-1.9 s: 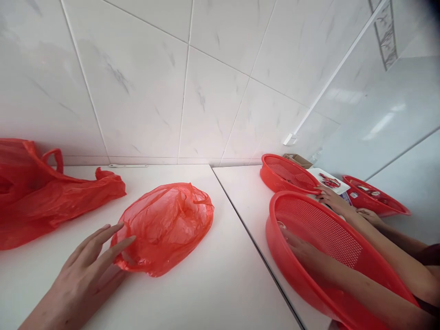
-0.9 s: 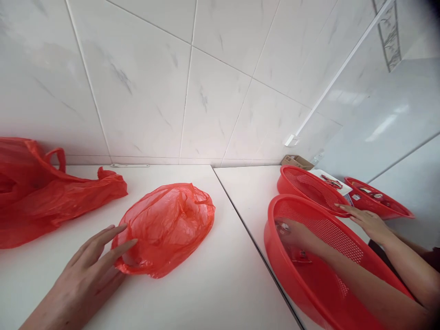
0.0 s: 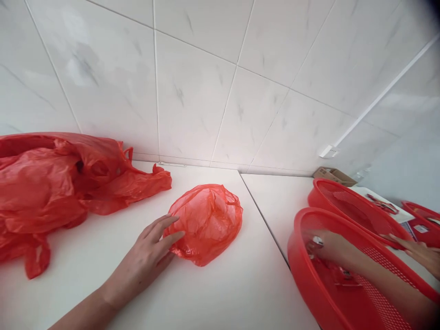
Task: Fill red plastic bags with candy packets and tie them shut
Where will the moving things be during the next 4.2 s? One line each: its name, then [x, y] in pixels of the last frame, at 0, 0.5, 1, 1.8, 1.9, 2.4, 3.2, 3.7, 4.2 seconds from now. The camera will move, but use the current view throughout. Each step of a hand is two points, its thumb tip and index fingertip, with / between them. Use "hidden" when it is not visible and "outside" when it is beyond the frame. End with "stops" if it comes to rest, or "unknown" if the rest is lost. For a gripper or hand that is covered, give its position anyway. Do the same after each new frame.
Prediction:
red plastic bag: [206, 223] [206, 223] [206, 223] [190, 225] [189, 216] [179, 244] [187, 238] [190, 236] [200, 235]
handful of red and white candy packets: [320, 241] [322, 239] [195, 215] [188, 208] hidden hidden hidden hidden hidden
left hand: [168, 247]/[183, 237] [168, 246]/[182, 240] [163, 244]/[176, 243] [127, 191]/[127, 196] [116, 173]/[115, 178] [183, 176]/[186, 167] [177, 193]/[176, 201] [177, 207]/[178, 212] [196, 253]/[192, 235]

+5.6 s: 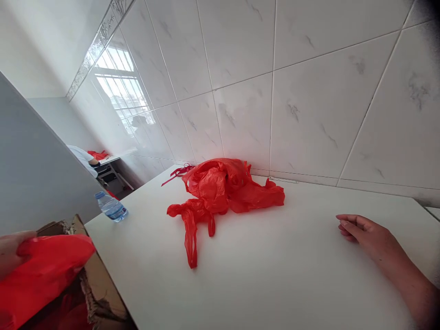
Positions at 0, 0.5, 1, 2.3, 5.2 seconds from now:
red plastic bag: hidden [143, 231] [156, 217] stops
red plastic bag: [192, 217] [192, 217] [209, 232] [333, 258] [334, 273]
right hand: [341, 221]/[338, 219] [342, 222]/[339, 219] [336, 223]/[332, 222] [376, 229]/[392, 241] outside

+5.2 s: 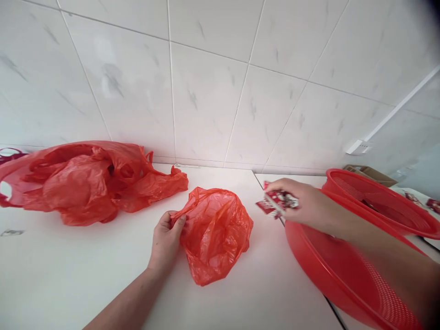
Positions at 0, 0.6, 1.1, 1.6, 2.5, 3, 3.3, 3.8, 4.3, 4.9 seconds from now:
red plastic bag: [214, 235] [209, 232] [209, 232] [209, 233] [208, 232] [206, 231] [204, 210] [201, 247] [211, 247] [209, 234]
handful of red and brown candy packets: [276, 202] [199, 231] [199, 231] [199, 231] [199, 231] [199, 231] hidden hidden hidden hidden
pink and red candy packets: hidden [319, 225] hidden hidden [216, 226] [216, 226] hidden hidden hidden hidden
left hand: [187, 215]/[184, 219] [187, 213]/[184, 217] [189, 213]/[186, 219] [189, 214]/[186, 219] [175, 211]/[182, 215] [175, 209]/[175, 211] [148, 174]/[149, 178] [196, 198]/[199, 202] [206, 209]/[215, 207] [195, 204]/[193, 209]
right hand: [283, 208]/[266, 197] [299, 196]/[293, 192] unknown

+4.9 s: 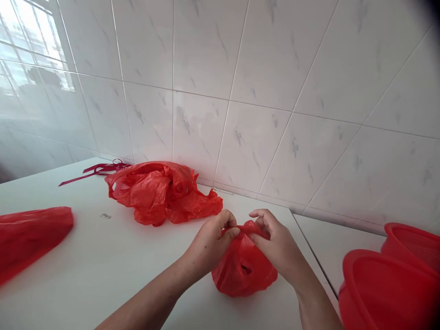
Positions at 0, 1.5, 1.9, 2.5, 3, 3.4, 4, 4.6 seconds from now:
red plastic bag: [244, 266] [234, 275] [110, 247] [55, 247] stops
red plastic bag: hidden hidden hidden [202, 205] [238, 230] [240, 227] [257, 239] [249, 255]
small crumpled red plastic bag: hidden hidden hidden hidden [195, 216] [212, 221] stops
left hand: [234, 230]/[232, 235] [214, 275]/[232, 267] [101, 231]/[108, 233] [191, 218]/[198, 200] [225, 228]/[222, 211] [200, 210]/[202, 211] [218, 216]/[219, 223] [221, 236]/[218, 247]
right hand: [251, 233]/[247, 223] [267, 231]/[265, 230] [265, 232]/[263, 231] [262, 233]/[260, 233] [249, 229]/[246, 230] [268, 224]/[266, 223] unknown

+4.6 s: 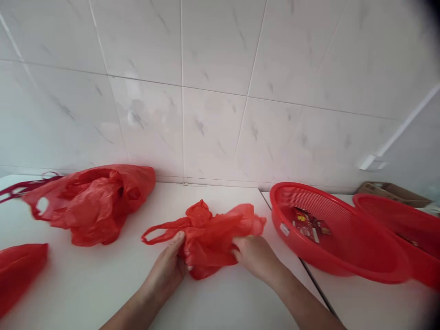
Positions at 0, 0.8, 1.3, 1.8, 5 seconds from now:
handful of red and yellow candy packets: [308, 225] hidden hidden [316, 215] [213, 239]
left hand: [189, 233]/[188, 244] [189, 235]/[187, 251] [189, 235]/[187, 250] [188, 234]/[194, 242] [195, 251]/[200, 243]

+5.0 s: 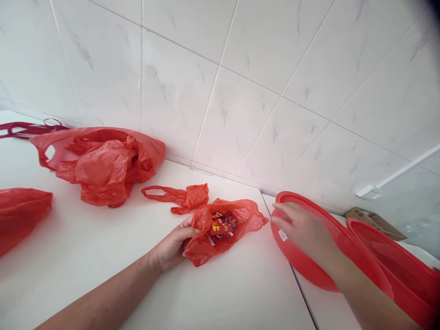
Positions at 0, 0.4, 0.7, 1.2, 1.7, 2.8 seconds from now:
red plastic bag: [223, 229] [221, 220] [236, 213] [225, 255] [232, 240] [229, 230]
left hand: [204, 233]/[209, 227] [191, 204]/[192, 187] [172, 188]/[182, 164] [234, 205]/[238, 174] [219, 204]/[222, 212] [209, 259]/[204, 263]
right hand: [276, 217]/[273, 208] [276, 193]/[275, 201] [301, 169]/[299, 174] [215, 211]/[217, 226] [234, 195]/[229, 216] [243, 200]/[237, 198]

